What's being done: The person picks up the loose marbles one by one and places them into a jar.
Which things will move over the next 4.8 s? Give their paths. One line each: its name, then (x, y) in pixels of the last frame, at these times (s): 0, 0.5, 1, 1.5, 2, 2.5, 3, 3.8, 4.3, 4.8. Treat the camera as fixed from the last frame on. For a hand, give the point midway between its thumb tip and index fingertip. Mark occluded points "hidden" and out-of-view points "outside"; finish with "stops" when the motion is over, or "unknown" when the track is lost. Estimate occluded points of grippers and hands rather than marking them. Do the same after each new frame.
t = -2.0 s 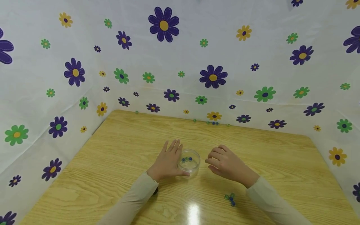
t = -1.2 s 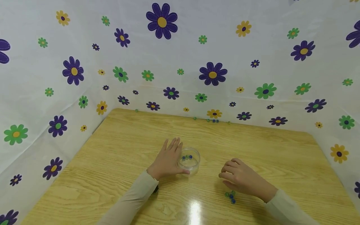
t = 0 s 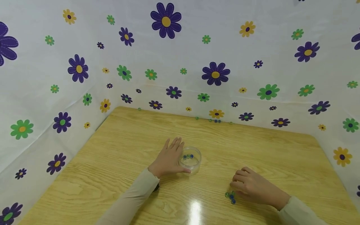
right hand: (224, 186) (224, 186) (224, 189) (223, 188) (223, 187) (224, 184) (222, 177) (224, 163) (221, 157) (214, 153)

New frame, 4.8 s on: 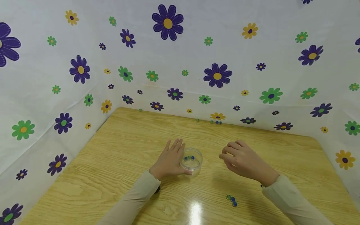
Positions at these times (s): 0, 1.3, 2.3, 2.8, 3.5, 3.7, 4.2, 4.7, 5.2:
right hand: (215, 156) (194, 153) (194, 154) (201, 155) (213, 165) (217, 169) (222, 179) (224, 189) (223, 199)

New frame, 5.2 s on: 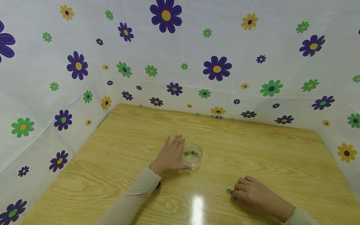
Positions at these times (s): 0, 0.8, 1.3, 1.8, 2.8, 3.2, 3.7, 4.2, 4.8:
blue glass marble: (235, 198) hidden hidden hidden hidden (222, 160) (216, 150) (211, 147) (206, 148)
green glass marble: (229, 191) (229, 191) (229, 190) (231, 187) (167, 111) stops
right hand: (223, 193) (226, 196) (231, 196) (233, 193) (219, 164) (211, 155) (208, 149) (202, 146) (197, 145)

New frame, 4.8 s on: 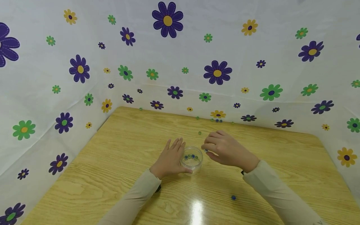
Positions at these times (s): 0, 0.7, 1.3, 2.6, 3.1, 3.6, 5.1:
blue glass marble: (206, 151) (200, 152) (198, 161) stops
right hand: (197, 148) (192, 150) (190, 151) (199, 155) (205, 165) (217, 179) (225, 194)

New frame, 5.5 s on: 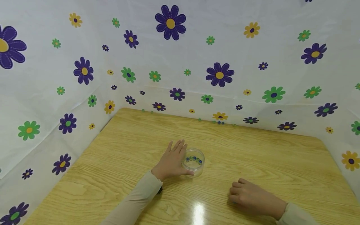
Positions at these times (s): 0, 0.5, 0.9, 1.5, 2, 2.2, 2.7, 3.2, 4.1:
blue glass marble: hidden hidden hidden hidden hidden hidden (214, 162) (205, 159) (197, 158)
right hand: (225, 197) (224, 197) (225, 196) (222, 183) (220, 171) (217, 166) (206, 158) (198, 155) (192, 155)

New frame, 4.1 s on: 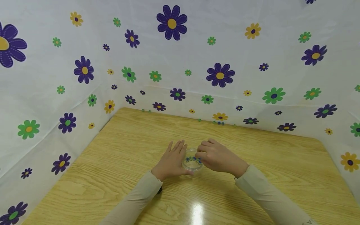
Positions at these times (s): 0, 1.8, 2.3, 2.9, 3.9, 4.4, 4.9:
blue glass marble: (197, 158) (184, 162) stops
right hand: (192, 155) (220, 136) (225, 128) stops

